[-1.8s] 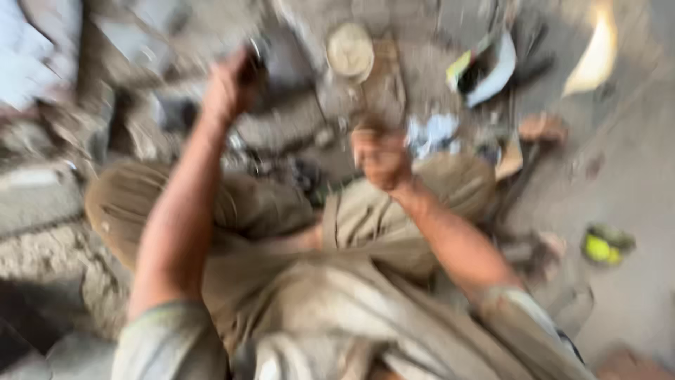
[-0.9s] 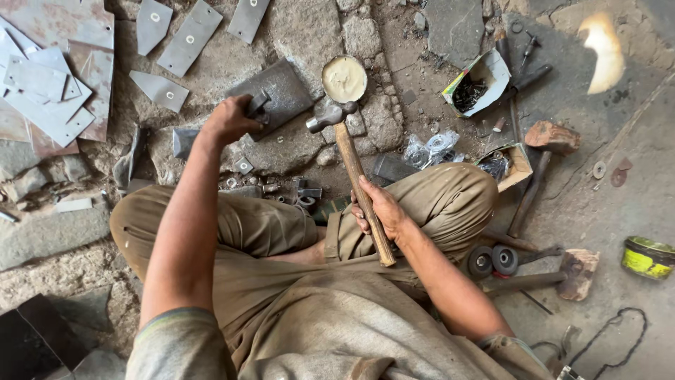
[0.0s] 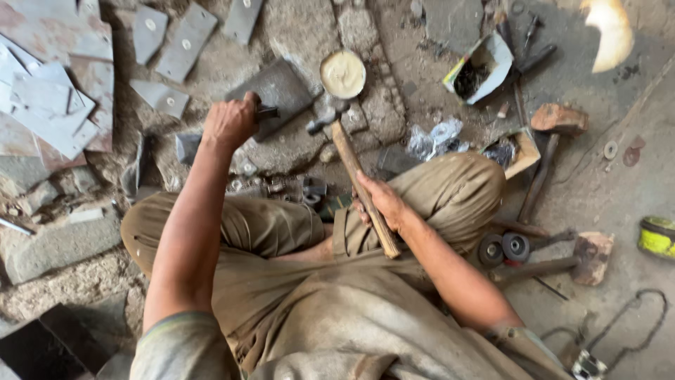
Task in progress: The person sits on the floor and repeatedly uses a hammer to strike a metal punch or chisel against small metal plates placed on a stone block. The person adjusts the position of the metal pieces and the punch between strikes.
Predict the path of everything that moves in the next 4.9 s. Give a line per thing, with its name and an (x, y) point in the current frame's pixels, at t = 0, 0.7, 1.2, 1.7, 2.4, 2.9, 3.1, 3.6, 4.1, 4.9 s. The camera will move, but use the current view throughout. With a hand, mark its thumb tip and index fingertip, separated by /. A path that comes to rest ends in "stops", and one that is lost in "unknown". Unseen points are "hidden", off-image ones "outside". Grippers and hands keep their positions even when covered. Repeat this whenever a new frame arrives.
ball-peen hammer with wooden handle: (353, 171) (373, 156) (376, 173) (373, 162) (334, 137) (378, 152) (380, 148) (363, 106) (380, 150) (501, 84)
dark steel chisel: (262, 112) (249, 78) (267, 86) (270, 83) (264, 94) (256, 80) (255, 79) (265, 86) (242, 76) (252, 87)
left hand: (252, 116)/(248, 109) (259, 89)/(251, 74) (272, 100)/(267, 88) (277, 98)/(273, 83) (276, 100)/(267, 84) (265, 86)/(256, 70) (265, 87)/(257, 69) (274, 92)/(263, 79) (254, 73)/(236, 61) (260, 87)/(247, 75)
right hand: (361, 175)/(356, 196) (376, 183)/(371, 194) (378, 194)/(374, 204) (381, 187)/(376, 197) (349, 156)/(354, 173) (395, 172)/(384, 189) (399, 172)/(386, 186) (376, 137)/(366, 119) (401, 172)/(388, 185) (506, 146)/(462, 132)

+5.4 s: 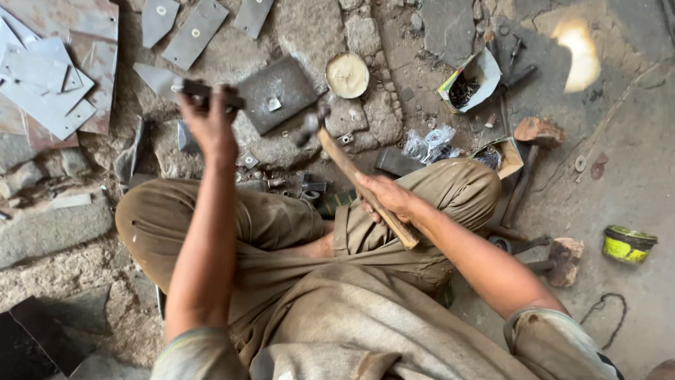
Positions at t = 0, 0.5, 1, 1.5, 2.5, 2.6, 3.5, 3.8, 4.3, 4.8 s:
ball-peen hammer with wooden handle: (356, 177) (357, 203) (357, 203) (357, 203) (358, 208) (361, 206) (356, 214) (450, 120) (377, 139) (383, 157)
dark steel chisel: (209, 95) (167, 122) (167, 122) (169, 130) (271, 73) (281, 83) (290, 89) (288, 97) (273, 82) (272, 81)
small square metal piece with hole: (250, 160) (250, 160) (251, 158) (275, 106) stops
left hand: (215, 87)/(190, 77) (168, 116)/(139, 111) (167, 115)/(151, 112) (177, 124)/(158, 120) (278, 89)/(278, 75) (286, 97)/(287, 85) (287, 104)/(291, 96) (291, 109)/(293, 108) (276, 95)/(276, 85) (274, 94)/(274, 82)
right hand: (362, 173)/(362, 195) (289, 98)/(271, 87) (264, 166)/(253, 146) (270, 81)/(250, 95) (340, 217)/(353, 199) (345, 218)/(349, 196) (343, 226)/(344, 224) (423, 188)/(413, 179) (377, 178)/(378, 176) (379, 192)/(379, 188)

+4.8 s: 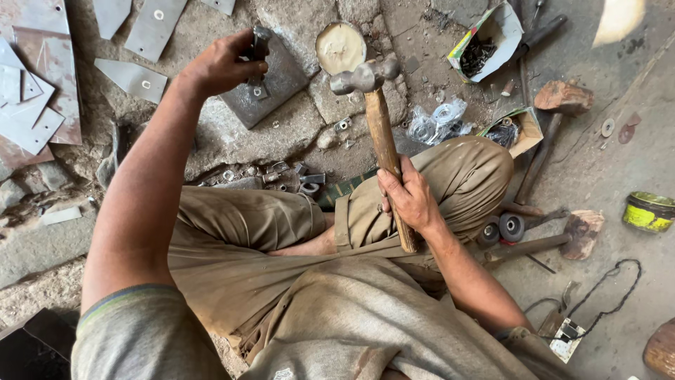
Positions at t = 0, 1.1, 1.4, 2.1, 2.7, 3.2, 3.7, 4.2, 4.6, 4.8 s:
ball-peen hammer with wooden handle: (386, 148) (398, 121) (394, 128) (388, 132) (607, 60) (394, 130) (378, 155) (377, 159) (382, 145) (505, 90)
dark steel chisel: (259, 51) (229, 51) (235, 48) (235, 47) (245, 54) (210, 91) (246, 80) (252, 55) (268, 63) (273, 67)
left hand: (263, 66)/(262, 52) (243, 55)/(228, 39) (245, 53)/(234, 44) (245, 55)/(236, 43) (251, 56)/(243, 51) (226, 86)/(211, 84) (241, 95)/(245, 75) (258, 70)/(250, 54) (266, 79)/(269, 62) (271, 78)/(275, 68)
right hand: (386, 173)/(385, 168) (395, 146)/(391, 146) (387, 155)/(385, 152) (381, 156)/(379, 155) (507, 84)/(513, 45) (387, 146)/(380, 142) (366, 159)/(365, 163) (366, 166)/(364, 170) (378, 166)/(374, 165) (464, 155)/(450, 138)

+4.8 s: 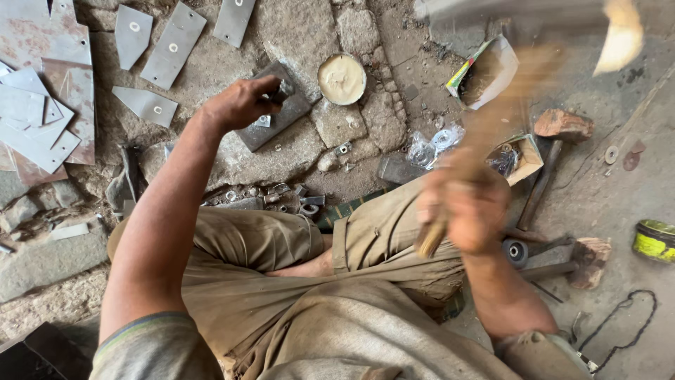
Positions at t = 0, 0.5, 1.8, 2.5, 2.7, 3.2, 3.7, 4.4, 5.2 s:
ball-peen hammer with wooden handle: (485, 132) (382, 140) (383, 141) (373, 175) (372, 176) (374, 175) (375, 174) (384, 144) (383, 156)
dark steel chisel: (280, 93) (259, 81) (236, 79) (253, 71) (253, 78) (270, 83) (275, 85) (278, 97) (249, 78)
left hand: (277, 103)/(281, 94) (265, 90)/(259, 80) (247, 81)/(228, 68) (266, 77)/(256, 63) (262, 86)/(254, 69) (273, 98)/(273, 85) (276, 99)/(278, 87) (278, 107)/(275, 101) (257, 84)/(246, 71)
right hand: (457, 185)/(444, 169) (382, 172)/(383, 174) (383, 170)/(383, 172) (372, 192)/(371, 194) (370, 191)/(370, 193) (372, 192)/(372, 194) (374, 192)/(373, 194) (339, 169)/(346, 155) (383, 182)/(379, 179)

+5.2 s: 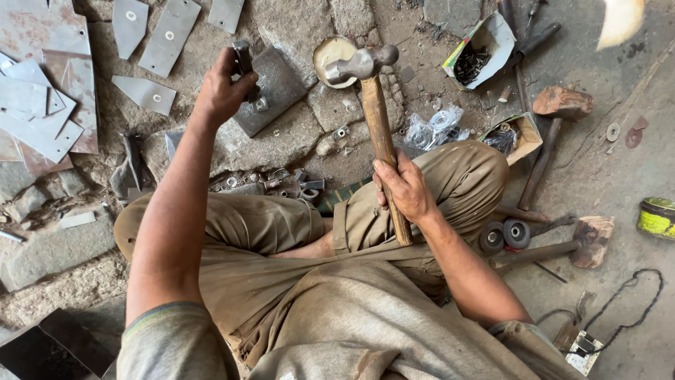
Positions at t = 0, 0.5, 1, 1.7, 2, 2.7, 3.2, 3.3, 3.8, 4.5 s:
ball-peen hammer with wooden handle: (381, 139) (385, 122) (332, 120) (371, 159) (378, 145) (377, 123) (380, 151) (378, 151) (384, 123) (321, 97)
dark steel chisel: (246, 68) (249, 66) (261, 85) (244, 69) (249, 72) (227, 73) (233, 70) (232, 72) (234, 71) (258, 79)
left hand: (253, 73)/(242, 61) (257, 76)/(247, 60) (266, 90)/(258, 74) (254, 75)/(243, 58) (258, 80)/(247, 67) (238, 70)/(217, 51) (244, 68)/(230, 55) (244, 70)/(225, 55) (245, 72)/(227, 59) (263, 77)/(249, 65)
right hand: (382, 165)/(378, 163) (387, 157)/(382, 157) (345, 141)/(353, 146) (374, 179)/(374, 181) (385, 170)/(382, 175) (380, 150)/(379, 151) (380, 173)/(378, 174) (378, 171)/(377, 172) (388, 153)/(382, 159) (338, 113)/(350, 113)

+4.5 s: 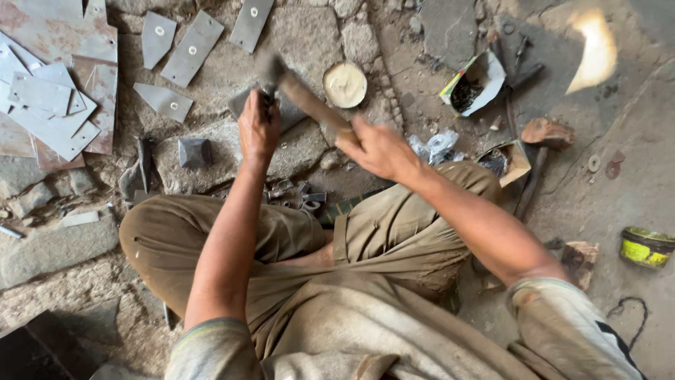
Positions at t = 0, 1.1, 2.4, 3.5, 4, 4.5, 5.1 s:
ball-peen hammer with wooden handle: (329, 118) (349, 220) (349, 220) (420, 162) (388, 150) (401, 165) (374, 136)
dark steel chisel: (267, 99) (179, 144) (257, 79) (291, 104) (280, 90) (287, 89) (261, 88)
narrow rectangular metal plate with holes: (251, 23) (252, 6) (275, 125) stops
left hand: (272, 98)/(260, 86) (171, 139)/(162, 140) (263, 93)/(264, 78) (293, 112)/(294, 110) (283, 105)/(285, 95) (283, 105)/(284, 96) (271, 96)/(264, 83)
right hand: (343, 134)/(353, 135) (247, 28)/(275, 40) (330, 208)/(345, 193) (415, 202)/(411, 197) (376, 177)/(379, 172) (398, 191)/(397, 183) (372, 167)/(371, 165)

